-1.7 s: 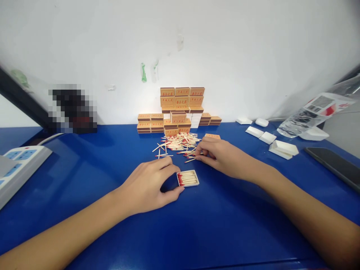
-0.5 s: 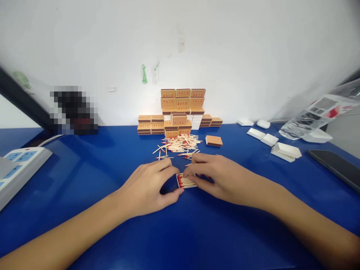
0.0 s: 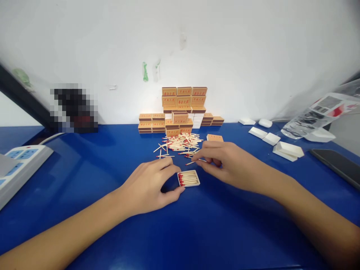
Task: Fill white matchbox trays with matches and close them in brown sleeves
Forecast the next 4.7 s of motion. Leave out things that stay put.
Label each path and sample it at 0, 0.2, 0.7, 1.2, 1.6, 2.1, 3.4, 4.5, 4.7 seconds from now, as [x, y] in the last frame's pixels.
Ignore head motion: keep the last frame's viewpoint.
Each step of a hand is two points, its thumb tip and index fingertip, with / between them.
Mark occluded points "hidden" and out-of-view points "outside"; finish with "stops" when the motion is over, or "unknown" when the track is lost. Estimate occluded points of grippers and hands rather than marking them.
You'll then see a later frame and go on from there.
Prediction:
white matchbox tray: [188, 178] [189, 180] [186, 179] [188, 179] [191, 177] [191, 176] [196, 149] [197, 154] [199, 154]
brown matchbox sleeve: [215, 139] [215, 139] [215, 139] [215, 139] [215, 140] [176, 157] [176, 151] [181, 154] [183, 155]
red-tipped match: [191, 163] [191, 164] [185, 176] hidden hidden hidden hidden hidden hidden
left hand: [181, 186]/[180, 176] [181, 186]/[181, 176] [180, 186]/[179, 176] [181, 186]/[180, 176] [186, 186]/[185, 162] [176, 167]/[176, 150] [175, 163]/[174, 143] [177, 166]/[177, 145] [179, 168]/[179, 146]
right hand: [198, 163]/[192, 167] [196, 161]/[197, 165] [194, 180]/[198, 185] [202, 162]/[202, 166] [217, 146]/[219, 140] [195, 187]/[192, 169] [201, 159]/[198, 148] [194, 146]/[194, 153] [195, 146]/[192, 153]

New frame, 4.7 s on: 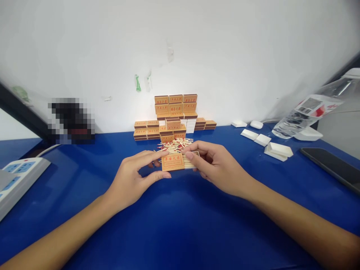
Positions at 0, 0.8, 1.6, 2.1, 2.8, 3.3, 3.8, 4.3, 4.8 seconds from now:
brown matchbox sleeve: [173, 162] [172, 156] [141, 129] [141, 131] stops
white matchbox tray: [250, 134] [250, 134] [250, 134] [250, 134] [249, 133] [228, 140] [186, 183] [184, 184] [182, 183]
red-tipped match: [197, 165] [197, 165] [197, 165] [197, 165] [197, 165] [197, 165] [195, 165] [194, 166] [182, 183]
left hand: [171, 174]/[171, 153] [172, 167]/[168, 146] [149, 131]/[147, 123] [151, 130]/[148, 124] [156, 158]/[157, 157] [159, 161]/[160, 160] [187, 200]/[181, 170] [180, 193]/[179, 180] [179, 192]/[177, 180]
right hand: [184, 153]/[183, 159] [188, 165]/[183, 139] [195, 141]/[189, 143] [203, 136]/[202, 140] [238, 126]/[242, 128] [224, 141]/[226, 143] [190, 177]/[191, 172] [198, 165]/[201, 168] [191, 160]/[191, 160]

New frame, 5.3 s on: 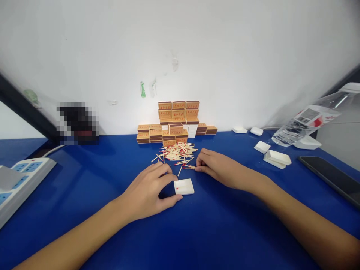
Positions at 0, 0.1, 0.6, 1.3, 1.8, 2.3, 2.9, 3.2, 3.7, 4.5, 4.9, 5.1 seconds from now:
small bunch of matches: [191, 168] [191, 168] [187, 178] [184, 184] [182, 185] [184, 186] [185, 188] [187, 187] [187, 187] [187, 187] hidden hidden
red-tipped match: hidden hidden hidden hidden hidden hidden hidden [189, 177] [189, 179] [192, 167] [186, 183] hidden
right hand: [196, 165]/[200, 170] [197, 166]/[201, 171] [191, 177]/[195, 180] [190, 182]/[190, 186] [187, 185]/[187, 187] [185, 186]/[187, 188] [188, 187]/[189, 189] [194, 176]/[192, 178] [195, 178]/[197, 182] [197, 168]/[199, 172] [193, 184]/[194, 187] [196, 188]/[199, 191]

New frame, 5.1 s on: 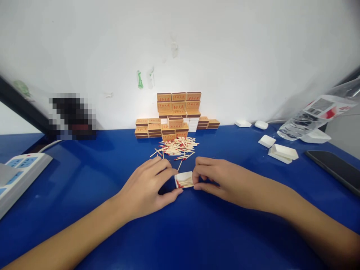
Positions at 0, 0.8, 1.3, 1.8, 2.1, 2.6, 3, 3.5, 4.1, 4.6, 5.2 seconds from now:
white matchbox tray: [184, 179] [184, 182] [187, 187] [183, 186] [185, 186] [186, 184] [187, 185] [193, 181] [194, 187] [185, 181] [186, 185]
red-tipped match: [180, 165] [180, 165] [180, 165] [183, 167] [187, 184] hidden hidden hidden hidden hidden hidden
pair of red-tipped matches: hidden hidden hidden hidden hidden hidden hidden hidden [200, 202] [197, 202] [186, 185]
left hand: [179, 187]/[178, 176] [180, 189]/[180, 179] [182, 196]/[180, 186] [186, 203]/[173, 188] [191, 211]/[178, 200] [186, 198]/[178, 193] [185, 199]/[181, 182] [187, 198]/[177, 175] [187, 194]/[194, 171] [180, 188]/[179, 176] [182, 193]/[181, 183]
right hand: [196, 184]/[199, 187] [188, 183]/[189, 186] [189, 170]/[184, 170] [184, 167]/[189, 172] [186, 175]/[192, 183] [190, 182]/[205, 193] [194, 194]/[195, 194] [195, 185]/[193, 178] [203, 194]/[208, 192] [200, 201]/[205, 204] [188, 184]/[194, 188]

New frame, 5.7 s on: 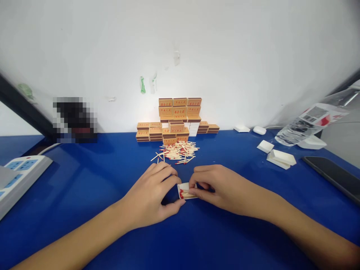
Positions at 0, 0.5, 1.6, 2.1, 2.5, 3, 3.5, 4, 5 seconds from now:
white matchbox tray: [187, 191] [187, 189] [182, 185] [183, 186] [185, 188] [184, 185] [187, 189] stops
red-tipped match: hidden [191, 165] [182, 187] [184, 187] hidden hidden hidden hidden hidden
left hand: [183, 199]/[182, 189] [182, 196]/[180, 186] [180, 192]/[177, 184] [180, 193]/[178, 184] [181, 194]/[180, 186] [180, 192]/[179, 184] [182, 197]/[181, 187] stops
right hand: [190, 189]/[195, 194] [194, 162]/[198, 166] [185, 182]/[189, 186] [190, 185]/[192, 188] [186, 188]/[189, 192] [190, 185]/[192, 189] [191, 163]/[187, 161] [195, 161]/[191, 162] [196, 163]/[197, 165]

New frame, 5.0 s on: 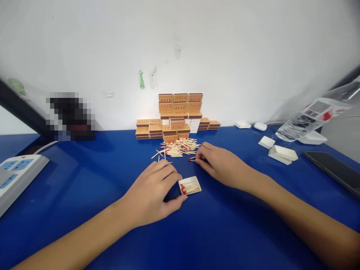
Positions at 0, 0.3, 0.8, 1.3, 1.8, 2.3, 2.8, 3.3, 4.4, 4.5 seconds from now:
white matchbox tray: [190, 186] [190, 185] [186, 182] [188, 183] [187, 184] [185, 180] stops
pair of red-tipped matches: [193, 159] [193, 160] [185, 181] hidden hidden hidden hidden hidden hidden hidden
small bunch of matches: hidden hidden hidden hidden [173, 153] [191, 163] [186, 178] stops
left hand: [184, 194]/[183, 184] [184, 194]/[183, 183] [182, 189]/[179, 181] [183, 192]/[180, 183] [182, 193]/[178, 184] [181, 189]/[177, 180] stops
right hand: [198, 159]/[199, 162] [197, 158]/[200, 161] [191, 177]/[191, 180] [183, 161]/[184, 161] [174, 155]/[178, 155] [192, 165]/[200, 168] [190, 178]/[191, 178] [192, 174]/[195, 178] [192, 176]/[191, 177] [193, 176]/[191, 178]

